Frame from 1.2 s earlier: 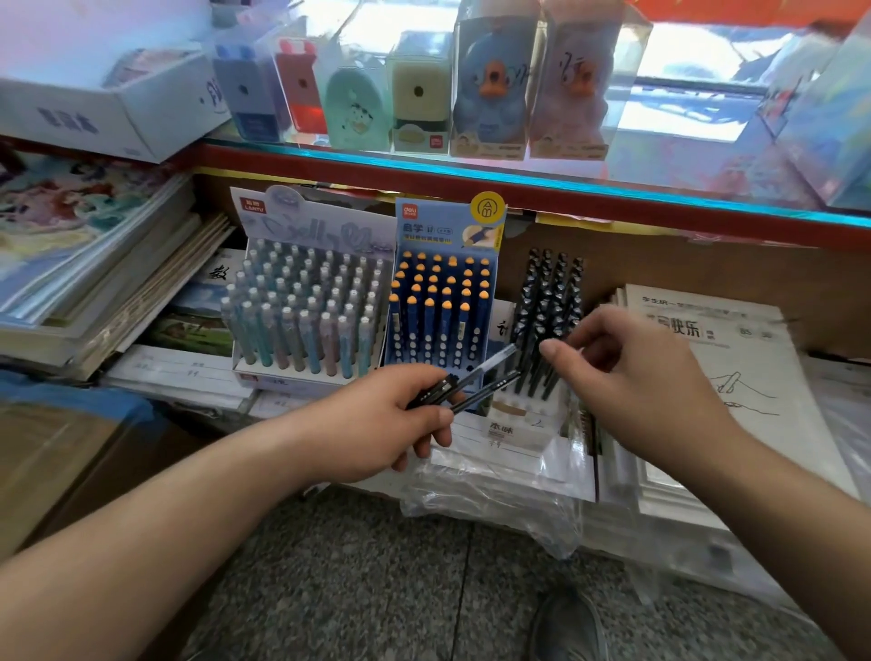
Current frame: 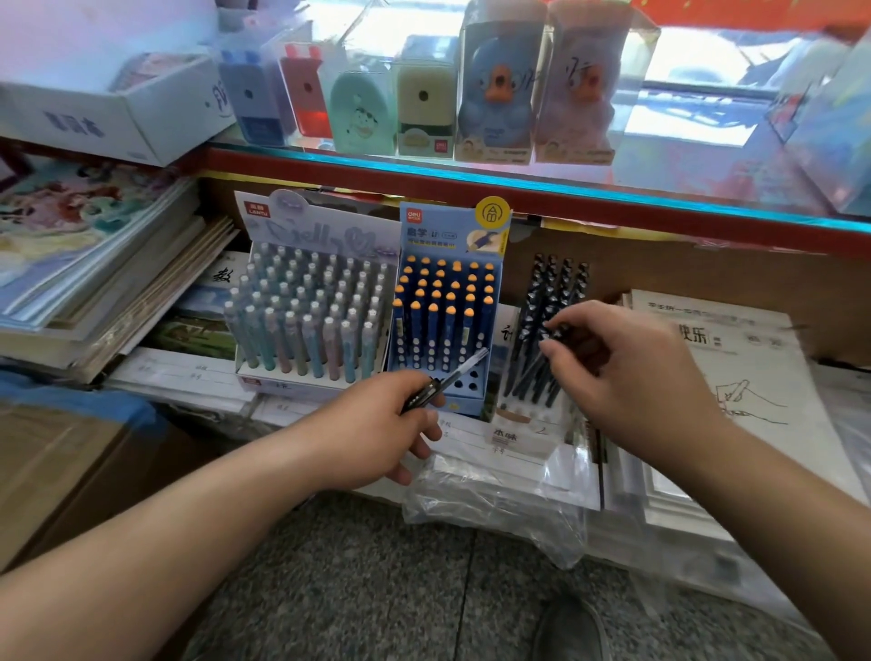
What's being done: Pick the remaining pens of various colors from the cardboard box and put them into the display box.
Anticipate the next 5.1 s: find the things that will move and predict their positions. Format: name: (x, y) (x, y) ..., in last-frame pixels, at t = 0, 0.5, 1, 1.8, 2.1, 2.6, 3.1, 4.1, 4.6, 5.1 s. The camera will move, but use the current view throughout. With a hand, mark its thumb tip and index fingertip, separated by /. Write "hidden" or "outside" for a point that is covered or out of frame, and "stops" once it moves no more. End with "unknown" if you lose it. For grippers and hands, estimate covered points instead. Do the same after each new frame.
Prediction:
black gel pen: (452, 376) (452, 377) (452, 379) (535, 396) (509, 437) (615, 326) (559, 359) (543, 369) (541, 376) hidden
black gel pen: (416, 398) (417, 400) (417, 401) (435, 400) (461, 408) (449, 399) (441, 404) (440, 403) (443, 404) (472, 413)
left hand: (433, 406)/(448, 403) (433, 407)/(448, 404) (432, 407)/(450, 407) (469, 408)/(475, 422) (501, 447)/(508, 429) (487, 409)/(484, 410) (471, 411)/(476, 409) (471, 412)/(476, 410) (464, 415)/(478, 410) (478, 421)/(508, 415)
right hand: (543, 343)/(542, 329) (541, 332)/(547, 316) (516, 362)/(528, 351) (562, 397)/(557, 401) (509, 451)/(503, 448) (599, 334)/(620, 256) (552, 334)/(556, 337) (524, 361)/(550, 331) (539, 367)/(545, 352) (510, 391)/(522, 400)

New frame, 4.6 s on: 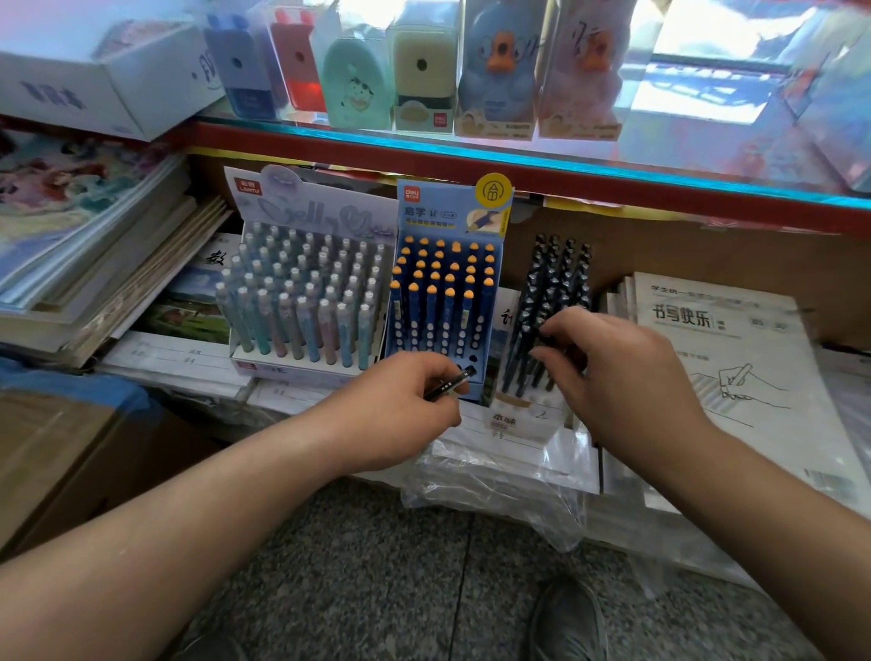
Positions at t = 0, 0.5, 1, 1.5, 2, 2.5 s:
black gel pen: (441, 388) (471, 397) (542, 364) (610, 344) (575, 354) (561, 369)
left hand: (463, 399)/(477, 394) (477, 406)/(508, 399) (521, 408)/(531, 402) (495, 401)/(490, 370) stops
right hand: (539, 350)/(546, 335) (511, 374)/(522, 383) (598, 327)/(592, 338) (645, 293)/(651, 290) (579, 333)/(585, 320) (547, 355)/(557, 351)

